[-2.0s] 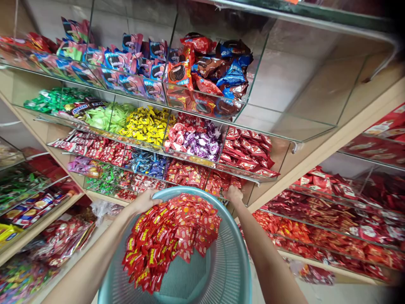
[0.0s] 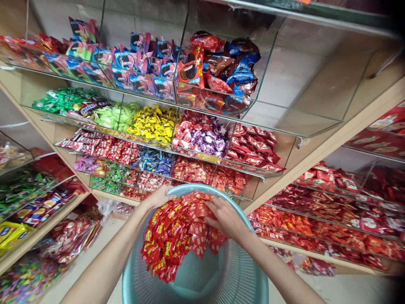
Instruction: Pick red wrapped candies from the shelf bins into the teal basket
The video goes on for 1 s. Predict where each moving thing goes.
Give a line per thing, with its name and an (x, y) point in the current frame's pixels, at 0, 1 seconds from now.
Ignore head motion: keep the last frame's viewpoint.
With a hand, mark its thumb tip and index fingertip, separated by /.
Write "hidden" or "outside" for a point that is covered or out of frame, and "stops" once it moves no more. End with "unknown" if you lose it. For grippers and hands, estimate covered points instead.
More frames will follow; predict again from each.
right hand: (207, 218)/(206, 206) (211, 204)/(207, 201)

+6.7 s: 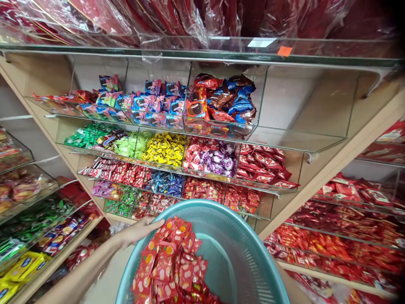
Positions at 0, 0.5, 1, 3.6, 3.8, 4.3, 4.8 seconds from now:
teal plastic basket: (202, 270) (180, 270) (178, 263) (180, 253) stops
small red wrapped candy: hidden hidden hidden hidden hidden (218, 198) (188, 206)
left hand: (164, 219)/(169, 228) (176, 194)/(182, 208) (177, 194)/(182, 207) (170, 208)/(169, 207) stops

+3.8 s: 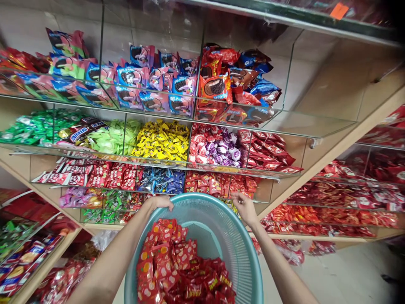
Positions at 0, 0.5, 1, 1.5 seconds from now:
small red wrapped candy: hidden (224, 191) (198, 206) (191, 220)
right hand: (232, 199)/(230, 196) (224, 191)/(223, 192) (206, 210)/(204, 210) (196, 220)/(194, 222)

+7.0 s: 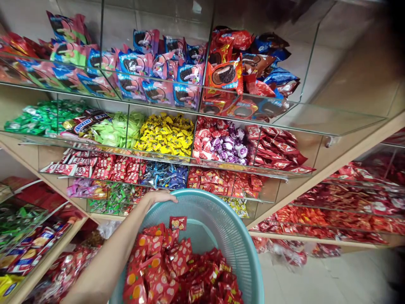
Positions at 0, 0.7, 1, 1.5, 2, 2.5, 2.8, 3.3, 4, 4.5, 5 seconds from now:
teal plastic basket: (189, 255) (191, 257) (192, 258) (194, 261) (195, 264) (198, 266) stops
small red wrapped candy: hidden hidden hidden (222, 186) (198, 217) (199, 235) (194, 224) (195, 233) (191, 237) stops
left hand: (178, 200)/(173, 202) (177, 206)/(175, 203) (178, 206)/(176, 203) (177, 206)/(175, 205) (178, 205)/(175, 205) (178, 207)/(176, 206) stops

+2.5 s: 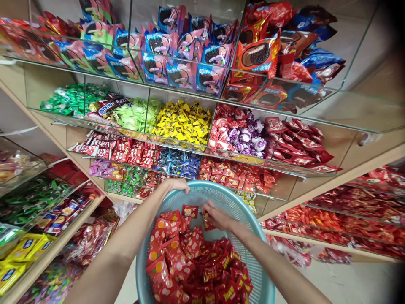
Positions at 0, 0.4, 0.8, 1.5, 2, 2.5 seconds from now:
small red wrapped candy: (208, 220) (202, 211) (203, 219) (200, 221) stops
right hand: (210, 217)/(203, 214) (204, 217)/(204, 208) (209, 222)/(204, 217) (194, 214)/(189, 210) (190, 213)/(188, 209) (192, 213)/(192, 206)

